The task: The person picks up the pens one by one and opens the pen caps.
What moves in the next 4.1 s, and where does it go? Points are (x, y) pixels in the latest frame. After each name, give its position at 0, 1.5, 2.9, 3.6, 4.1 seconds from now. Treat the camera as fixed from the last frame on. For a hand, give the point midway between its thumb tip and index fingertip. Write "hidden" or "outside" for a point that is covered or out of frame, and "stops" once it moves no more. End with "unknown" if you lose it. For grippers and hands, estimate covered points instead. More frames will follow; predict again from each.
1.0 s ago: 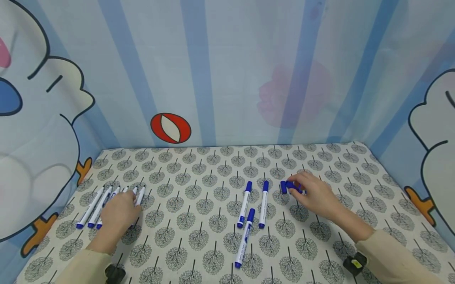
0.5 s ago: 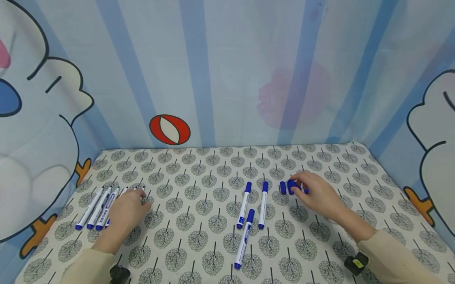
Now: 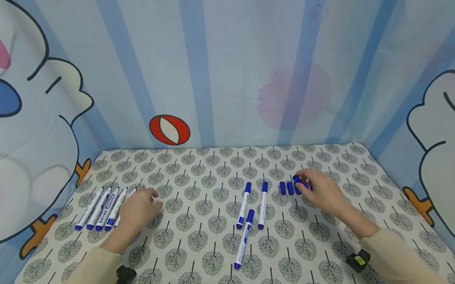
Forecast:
blue pen cap: (299, 181) (321, 180) (322, 184) (319, 187) (319, 188)
left hand: (164, 196) (207, 193) (232, 195) (239, 197) (243, 199)
right hand: (290, 177) (311, 177) stops

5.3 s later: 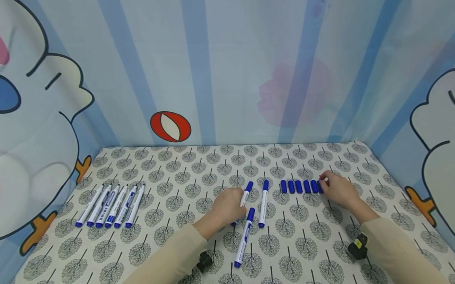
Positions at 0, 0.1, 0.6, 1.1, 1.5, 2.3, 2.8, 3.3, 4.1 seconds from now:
white marker pen: (240, 206) (240, 205) (234, 198) (230, 194) (226, 191) (227, 192) (231, 195) stops
blue pen cap: (249, 187) (249, 187) (247, 183) (246, 180) (244, 179) (247, 188) (252, 192) (255, 195) (255, 195)
left hand: (240, 201) (240, 201) (235, 194) (232, 190) (228, 188) (225, 189) (229, 192) stops
right hand: (313, 177) (313, 177) (312, 174) (302, 172) (287, 173) (260, 182) (248, 188) (246, 193) (246, 192)

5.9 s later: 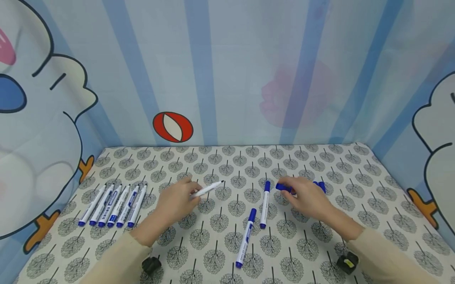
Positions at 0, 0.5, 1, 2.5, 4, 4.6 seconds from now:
white marker pen: (205, 190) (187, 191) (170, 193) (149, 203) (149, 201) hidden
blue pen cap: (284, 188) (297, 186) (307, 184) (328, 178) (338, 178) (334, 181)
left hand: (202, 191) (188, 192) (175, 195) (154, 202) (156, 197) (171, 194)
right hand: (275, 184) (288, 183) (297, 181) (317, 176) (327, 176) (324, 179)

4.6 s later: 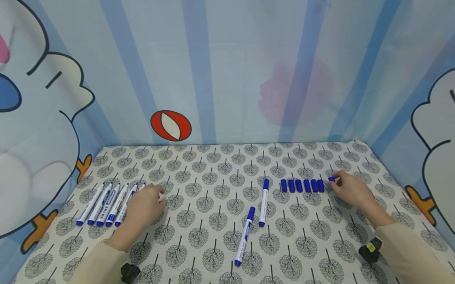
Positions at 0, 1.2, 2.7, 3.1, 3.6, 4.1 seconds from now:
left hand: (170, 193) (201, 200) (230, 210) (240, 215) (245, 223) (245, 226)
right hand: (322, 177) (320, 180) (321, 177) (322, 172) (314, 169) (297, 171)

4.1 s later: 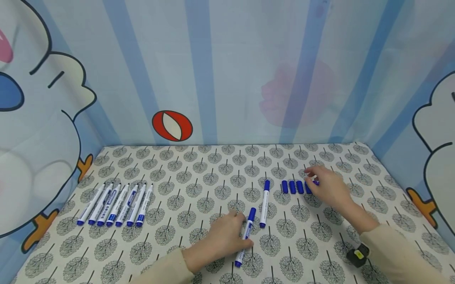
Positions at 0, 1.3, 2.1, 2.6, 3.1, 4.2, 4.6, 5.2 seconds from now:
white marker pen with blue label: (244, 241) (229, 211) (227, 199) (232, 201) (235, 202) (235, 203) (231, 201) (202, 196)
blue pen cap: (252, 215) (247, 200) (247, 193) (254, 199) (257, 200) (257, 203) (269, 195) (285, 185)
left hand: (246, 227) (231, 205) (228, 195) (233, 196) (235, 197) (233, 200) (224, 196) (201, 193)
right hand: (298, 172) (284, 183) (265, 188) (252, 193) (250, 197) (249, 199) unknown

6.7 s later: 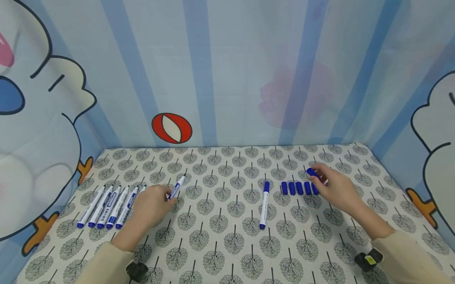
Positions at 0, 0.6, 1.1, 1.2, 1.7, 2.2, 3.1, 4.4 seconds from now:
white marker pen with blue label: (174, 192) (161, 199) (157, 203) (158, 204) (156, 206) stops
blue pen cap: (313, 174) (319, 174) (323, 173) (323, 174) (323, 174) (324, 176) (328, 175) (342, 182)
left hand: (178, 193) (168, 192) (165, 197) (164, 200) (162, 203) (160, 201) (163, 196) (200, 199)
right hand: (303, 171) (309, 171) (313, 171) (313, 171) (313, 172) (314, 173) (318, 173) (332, 180)

